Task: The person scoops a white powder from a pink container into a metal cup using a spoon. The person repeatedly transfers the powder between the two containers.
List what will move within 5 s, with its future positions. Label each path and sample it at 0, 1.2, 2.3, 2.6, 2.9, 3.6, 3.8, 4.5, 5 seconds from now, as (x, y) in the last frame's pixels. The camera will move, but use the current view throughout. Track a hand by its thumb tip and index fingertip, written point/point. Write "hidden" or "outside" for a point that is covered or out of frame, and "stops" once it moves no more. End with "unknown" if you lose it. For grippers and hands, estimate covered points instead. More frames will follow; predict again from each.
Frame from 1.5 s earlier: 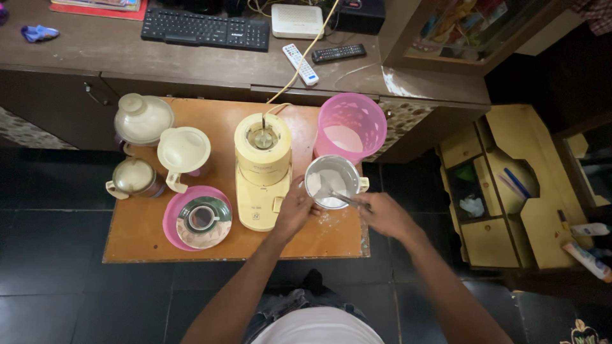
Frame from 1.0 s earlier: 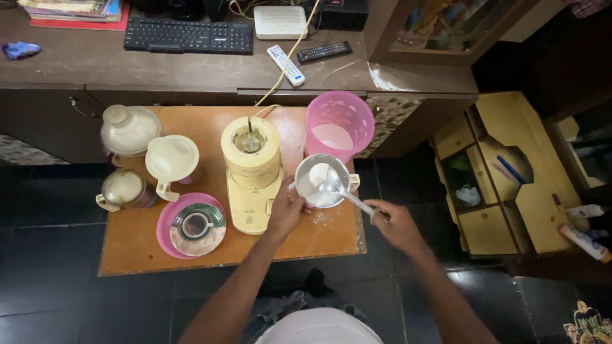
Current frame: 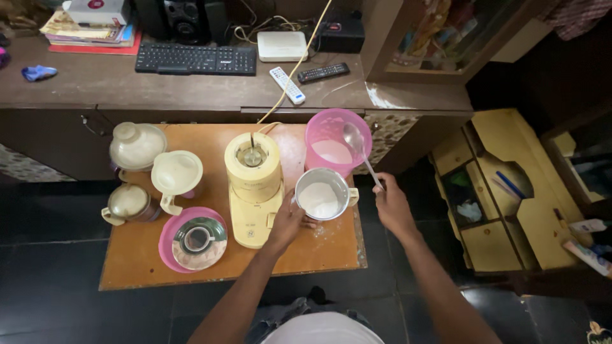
long metal spoon: (365, 159) (331, 198) (344, 200) (363, 162) (368, 150) (347, 181) (353, 180) (351, 204) (349, 200)
left hand: (303, 208)/(300, 188) (297, 206)/(295, 179) (300, 203)/(296, 183) (300, 206)/(293, 188) (300, 207)/(304, 197) (311, 213)/(297, 189) (310, 217)/(303, 189) (323, 226)/(301, 217) (318, 221)/(296, 211)
right hand: (379, 190)/(379, 180) (348, 204)/(348, 204) (363, 219)/(364, 215) (378, 188)/(373, 181) (380, 180)/(379, 169) (368, 199)/(360, 192) (374, 200)/(367, 191) (377, 210)/(363, 204) (366, 206)/(361, 207)

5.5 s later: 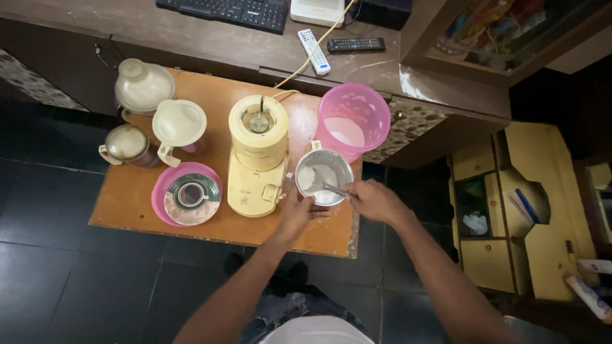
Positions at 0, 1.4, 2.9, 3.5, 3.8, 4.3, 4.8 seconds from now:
long metal spoon: (331, 188) (375, 132) (343, 187) (327, 189) (327, 189) (322, 186) (336, 188)
steel mixer cup with cream handle: (324, 178) (320, 170) (316, 184) (315, 185) (318, 185) (317, 179) (309, 169)
left hand: (313, 196)/(308, 178) (305, 194)/(296, 179) (297, 187)/(286, 191) (299, 199)/(293, 201) (300, 198)/(292, 195) (300, 193)/(297, 183) (294, 184)/(289, 186)
right hand: (352, 200)/(343, 193) (387, 161)/(387, 151) (366, 209)/(354, 192) (347, 203)/(348, 203) (346, 201)/(346, 202) (336, 198)/(337, 196) (348, 203)/(349, 211)

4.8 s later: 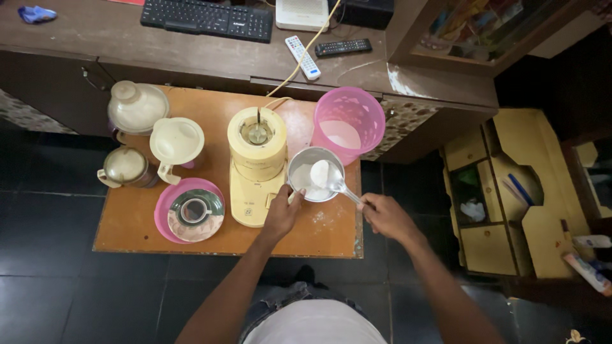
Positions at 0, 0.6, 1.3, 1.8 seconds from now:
long metal spoon: (344, 190) (363, 128) (341, 183) (342, 206)
steel mixer cup with cream handle: (316, 174) (316, 173) (325, 183) (328, 190)
left hand: (302, 191)/(296, 193) (316, 198)/(301, 178) (324, 209)/(313, 192) (325, 218)/(315, 203)
right hand: (357, 205)/(359, 212) (387, 154)/(377, 138) (368, 194)/(357, 183) (365, 205)/(348, 198)

